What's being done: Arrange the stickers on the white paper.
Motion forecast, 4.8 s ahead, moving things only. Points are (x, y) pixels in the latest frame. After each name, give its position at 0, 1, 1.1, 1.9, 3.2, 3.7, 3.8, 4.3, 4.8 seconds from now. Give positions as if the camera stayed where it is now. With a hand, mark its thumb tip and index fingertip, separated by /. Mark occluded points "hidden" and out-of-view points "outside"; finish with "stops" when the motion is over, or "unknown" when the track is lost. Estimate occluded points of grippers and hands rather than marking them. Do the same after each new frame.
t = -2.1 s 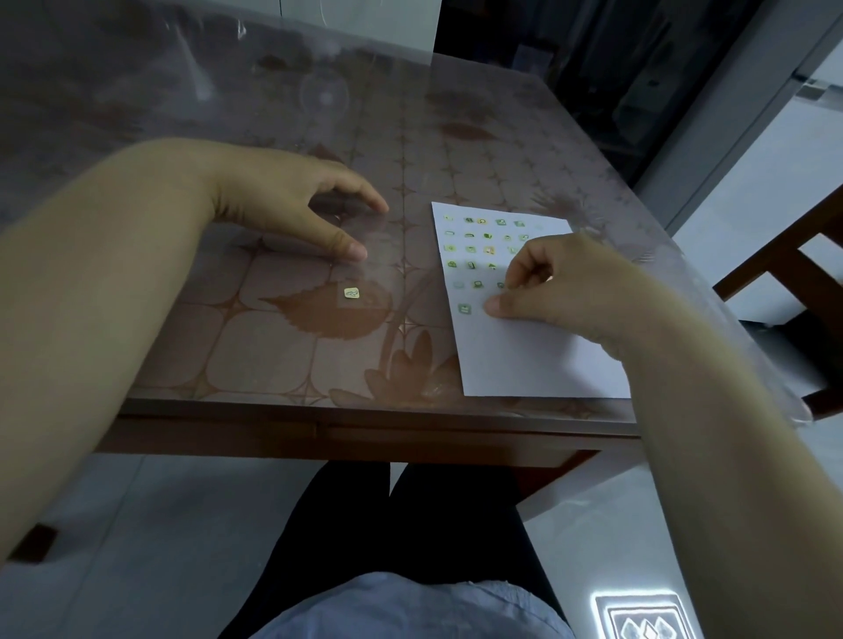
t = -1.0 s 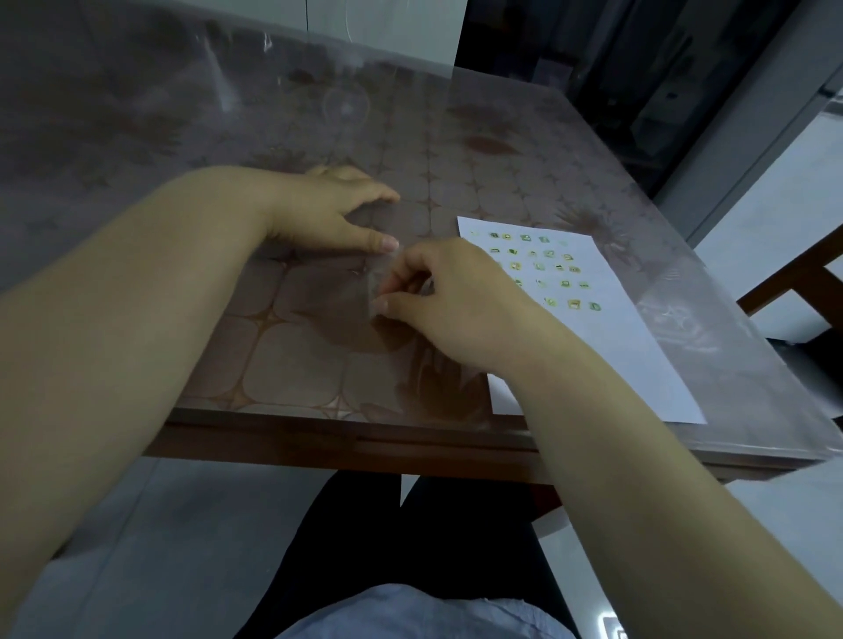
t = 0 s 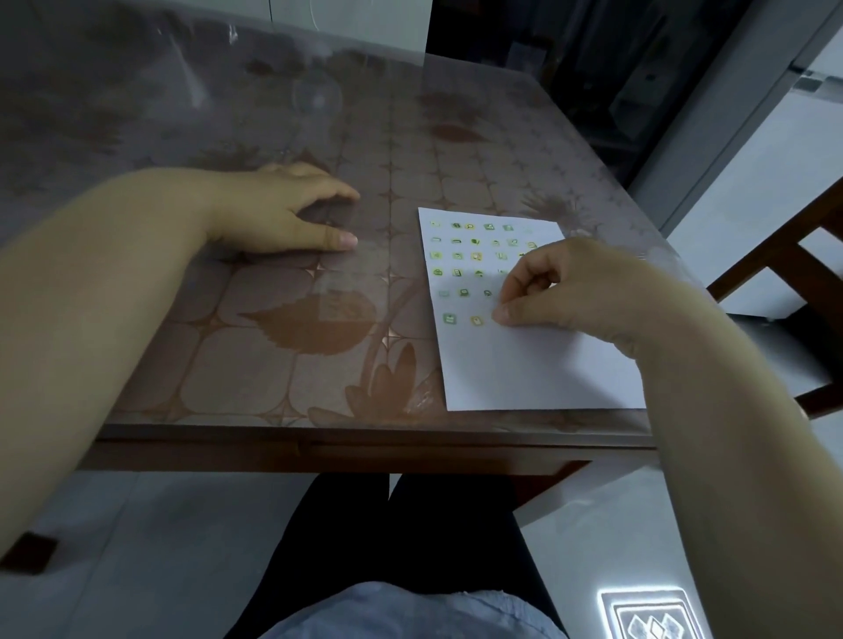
left hand: (352, 246)/(365, 199) (385, 180)/(426, 182) (385, 189)/(423, 193) (374, 201)/(440, 206) (378, 203)/(438, 211) (376, 202)/(436, 212) (377, 202)/(437, 212) (377, 202)/(440, 209) (391, 213)/(435, 214)
right hand: (486, 317)/(498, 308) (503, 223)/(428, 206) (503, 228)/(428, 211) (527, 224)/(457, 214) (554, 224)/(479, 211) (559, 227)/(485, 225) (560, 226)/(486, 224) (573, 221)/(499, 227) (576, 214)/(514, 229)

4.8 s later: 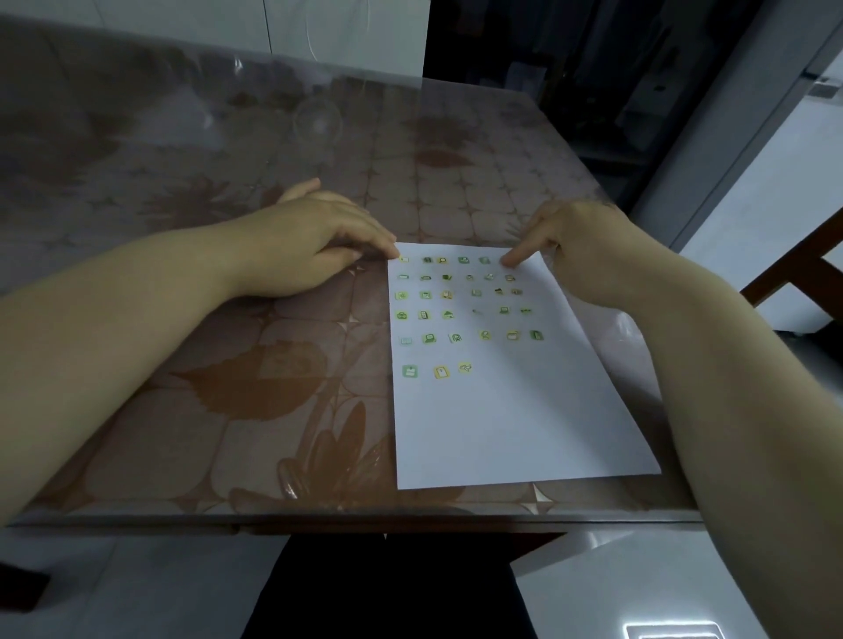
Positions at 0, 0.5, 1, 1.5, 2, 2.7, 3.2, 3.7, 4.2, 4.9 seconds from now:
left hand: (358, 249)/(406, 250) (368, 254)/(395, 247) (363, 255)/(402, 251) (342, 243)/(404, 247) (343, 243)/(403, 247) (353, 245)/(392, 242) stops
right hand: (562, 244)/(496, 261) (435, 275)/(393, 266) (441, 247)/(407, 257) (449, 242)/(420, 267) (455, 260)/(443, 286) (503, 229)/(477, 255) (515, 236)/(497, 265) (508, 223)/(492, 257) (420, 292)/(381, 288) (472, 256)/(434, 279)

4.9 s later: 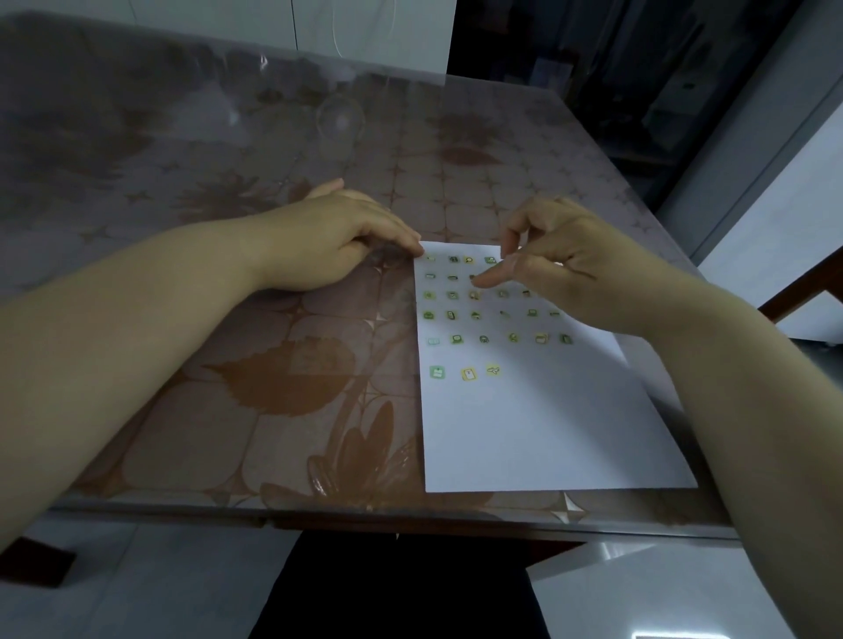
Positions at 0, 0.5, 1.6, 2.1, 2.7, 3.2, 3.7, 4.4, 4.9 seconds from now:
left hand: (380, 239)/(418, 237) (378, 242)/(417, 241) (377, 243)/(410, 240) (384, 247)/(410, 246) (375, 241)/(419, 248) (357, 235)/(427, 238) (363, 237)/(427, 242) (364, 238)/(426, 243) (355, 233)/(416, 236)
right hand: (503, 256)/(463, 278) (528, 251)/(483, 277) (537, 271)/(564, 290) (477, 305)/(442, 302) (455, 320)/(405, 317) (500, 306)/(448, 300) (522, 309)/(458, 296) (531, 293)/(496, 314) (566, 272)/(524, 283)

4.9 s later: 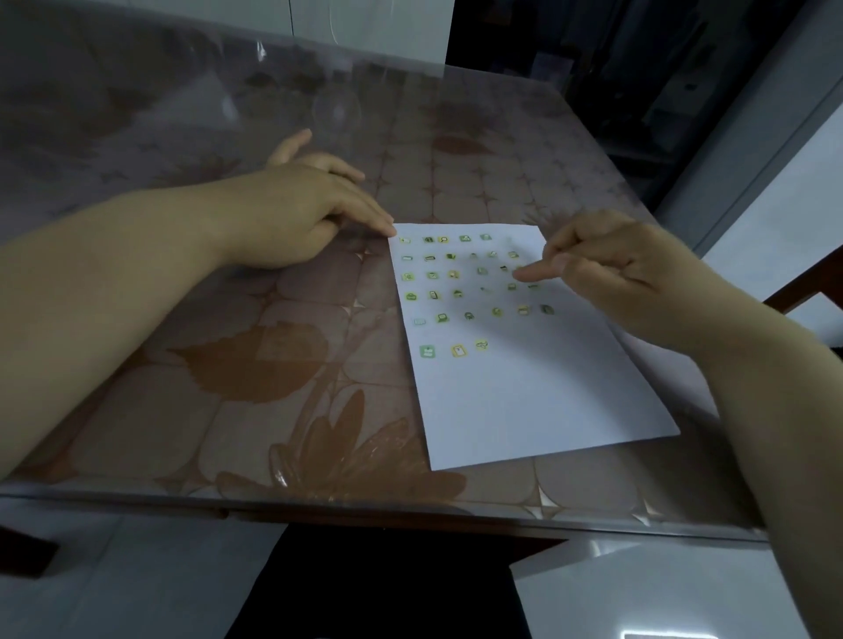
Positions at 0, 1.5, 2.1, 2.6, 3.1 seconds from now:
left hand: (335, 217)/(400, 223) (340, 221)/(404, 225) (361, 231)/(397, 226) (366, 239)/(399, 227) (368, 241)/(402, 229)
right hand: (551, 260)/(508, 271) (486, 316)/(424, 301) (514, 273)/(462, 290) (549, 250)/(493, 288) (532, 269)/(488, 309)

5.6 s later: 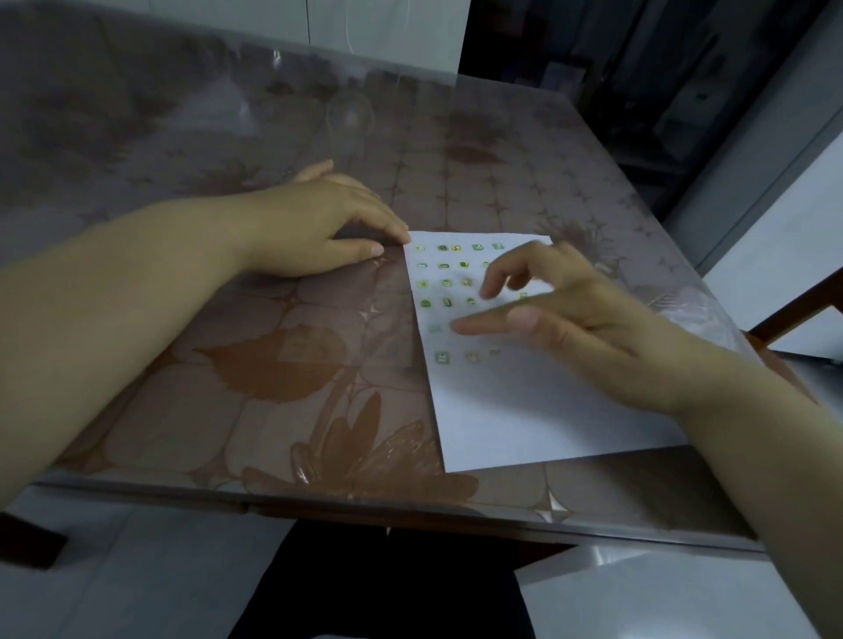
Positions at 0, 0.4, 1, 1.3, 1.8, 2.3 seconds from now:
right hand: (500, 319)/(449, 323) (501, 326)/(462, 356) (528, 328)/(492, 361) (528, 316)/(485, 349) (500, 341)/(448, 320) (529, 299)/(486, 313)

